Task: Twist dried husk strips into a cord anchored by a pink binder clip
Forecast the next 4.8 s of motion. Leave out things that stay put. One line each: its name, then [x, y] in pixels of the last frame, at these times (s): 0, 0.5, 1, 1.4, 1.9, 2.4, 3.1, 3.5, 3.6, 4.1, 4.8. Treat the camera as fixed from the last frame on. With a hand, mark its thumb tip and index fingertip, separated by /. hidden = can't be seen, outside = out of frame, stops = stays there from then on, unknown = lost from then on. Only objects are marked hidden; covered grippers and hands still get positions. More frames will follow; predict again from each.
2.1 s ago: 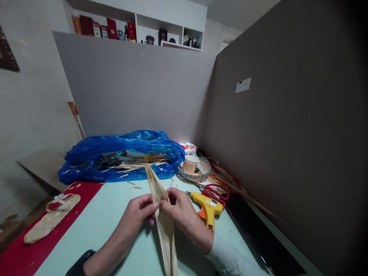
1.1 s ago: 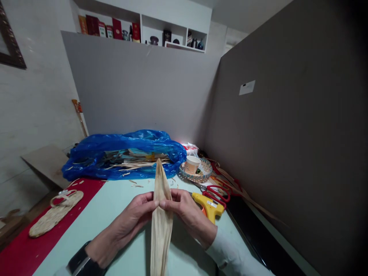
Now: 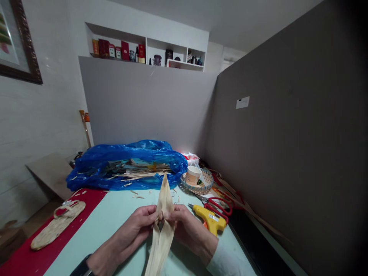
dried husk strip: [163, 232] [167, 229] [167, 201] [168, 198] [162, 232] [162, 237] [160, 239] [160, 240] [160, 241] [156, 235] [159, 234]
left hand: [164, 211]/[170, 211] [164, 206]/[160, 215] [164, 204]/[163, 215] [162, 208]/[162, 215] [162, 209]/[158, 215] [164, 217]/[160, 221] [162, 218]/[160, 220] [163, 221]/[163, 211] [164, 221]/[165, 211] [164, 222]/[161, 215] [160, 220]/[159, 219]
right hand: [164, 218]/[158, 222] [164, 206]/[162, 210] [166, 203]/[167, 211] [170, 204]/[173, 211] [164, 216]/[164, 227] [162, 217]/[163, 225] [160, 216]/[164, 225] [160, 219]/[164, 226] [160, 222]/[165, 227] [161, 223]/[164, 225] [167, 208]/[170, 213]

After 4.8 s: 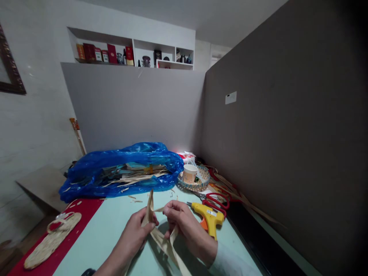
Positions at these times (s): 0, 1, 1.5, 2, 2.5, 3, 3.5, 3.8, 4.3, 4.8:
dried husk strip: [158, 236] [130, 235] [142, 245] [146, 234] [162, 216] [161, 220] [159, 220] [158, 220] [161, 226] [164, 230]
pink binder clip: hidden [172, 212] [171, 208] [172, 215] [179, 188] [176, 190] [175, 192] [175, 191] [174, 192] [177, 198]
left hand: [158, 222]/[157, 221] [135, 202]/[136, 203] [161, 218]/[162, 219] [168, 204]/[165, 212] [177, 194]/[176, 206] [175, 195]/[175, 202] [175, 194]/[174, 199] [173, 193]/[174, 198] [178, 199]/[177, 210] [181, 202]/[182, 210]
right hand: [164, 210]/[167, 214] outside [176, 198]/[176, 203] [176, 207]/[176, 210] [179, 186]/[182, 193] [178, 191]/[177, 192] [179, 189]/[176, 189] [180, 189]/[176, 189] [178, 190]/[173, 191] [183, 191]/[179, 193]

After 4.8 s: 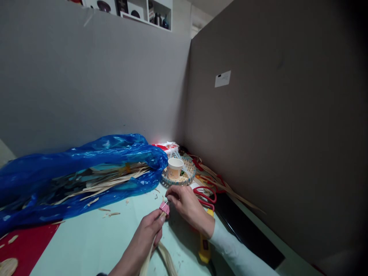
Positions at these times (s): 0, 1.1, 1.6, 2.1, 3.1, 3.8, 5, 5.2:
dried husk strip: [151, 249] [151, 240] [163, 238] [162, 243] [149, 246] [146, 247] [159, 254] [160, 219]
pink binder clip: [164, 207] [155, 199] [154, 201] [153, 204] [157, 203] [156, 205] [156, 202] [157, 201]
left hand: [169, 211]/[170, 215] [164, 208]/[162, 208] [169, 213]/[168, 201] [169, 213]/[166, 214] [168, 222]/[162, 222] [163, 225]/[159, 218] [155, 223]/[157, 237] [157, 234]/[165, 235]
right hand: [170, 195]/[165, 197] [161, 206]/[157, 201] [159, 200]/[154, 196] [164, 210]/[159, 202] [162, 215]/[160, 220] [158, 217]/[159, 226] [161, 219]/[160, 225] [164, 220]/[161, 231]

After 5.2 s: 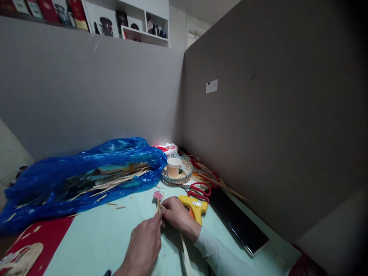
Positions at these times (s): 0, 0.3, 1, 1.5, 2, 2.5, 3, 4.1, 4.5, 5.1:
dried husk strip: [160, 211] [160, 211] [161, 231] [167, 231] [172, 236] [173, 235] [150, 240] [157, 236] [160, 257] [170, 226]
left hand: [158, 222]/[165, 224] [159, 221]/[162, 233] [158, 195]/[159, 190] [166, 212]/[164, 212] [158, 205]/[155, 212] [163, 201]/[157, 211] [161, 199]/[157, 209] [158, 205]/[155, 215] [159, 212]/[163, 217] [161, 210]/[158, 213]
right hand: [164, 211]/[161, 220] [161, 211]/[163, 218] [164, 209]/[164, 216] [163, 209]/[163, 222] [166, 210]/[165, 218] [173, 213]/[169, 217] [165, 225]/[159, 225] [161, 201]/[161, 205] [164, 204]/[162, 208] [164, 207]/[160, 209]

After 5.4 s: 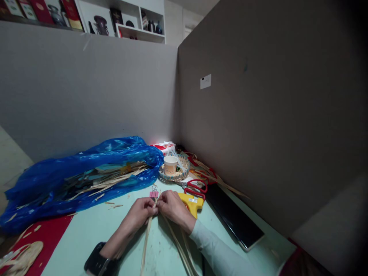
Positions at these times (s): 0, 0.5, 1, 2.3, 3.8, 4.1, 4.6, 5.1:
dried husk strip: [166, 225] [164, 229] [136, 237] [175, 236] [145, 241] [155, 235] [147, 237] [151, 238]
left hand: [159, 209]/[154, 211] [159, 196]/[154, 208] [157, 201]/[152, 211] [159, 220]/[164, 220] [154, 207]/[151, 214] [157, 207]/[153, 214] [155, 208]/[153, 216] [151, 209]/[152, 220]
right hand: [162, 202]/[159, 206] [166, 204]/[164, 208] [152, 226]/[150, 226] [160, 205]/[158, 211] [158, 227]/[153, 224] [158, 205]/[157, 206] [157, 204]/[156, 210] [160, 205]/[157, 212]

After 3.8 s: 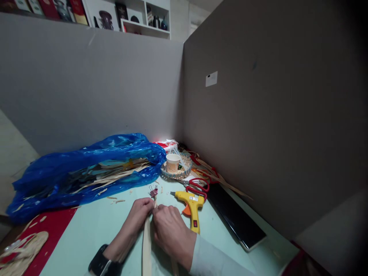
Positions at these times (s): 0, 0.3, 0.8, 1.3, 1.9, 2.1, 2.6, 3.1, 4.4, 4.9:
dried husk strip: [147, 236] [156, 231] [148, 233] [152, 234] [152, 249] [166, 228] [163, 232] [143, 238] [176, 240] [167, 231]
left hand: [156, 204]/[152, 210] [158, 204]/[155, 210] [156, 205]/[154, 212] [153, 206]/[153, 217] [158, 210]/[160, 220] [155, 200]/[156, 208] [159, 200]/[155, 211] [159, 206]/[152, 215] [162, 221]/[166, 226] [164, 201]/[157, 211]
right hand: [159, 223]/[154, 220] [159, 202]/[159, 203] [158, 201]/[157, 207] [162, 202]/[159, 209] [162, 205]/[158, 211] [160, 204]/[155, 212] [164, 205]/[162, 211] [159, 222]/[156, 223] [160, 206]/[158, 213] [160, 206]/[157, 214]

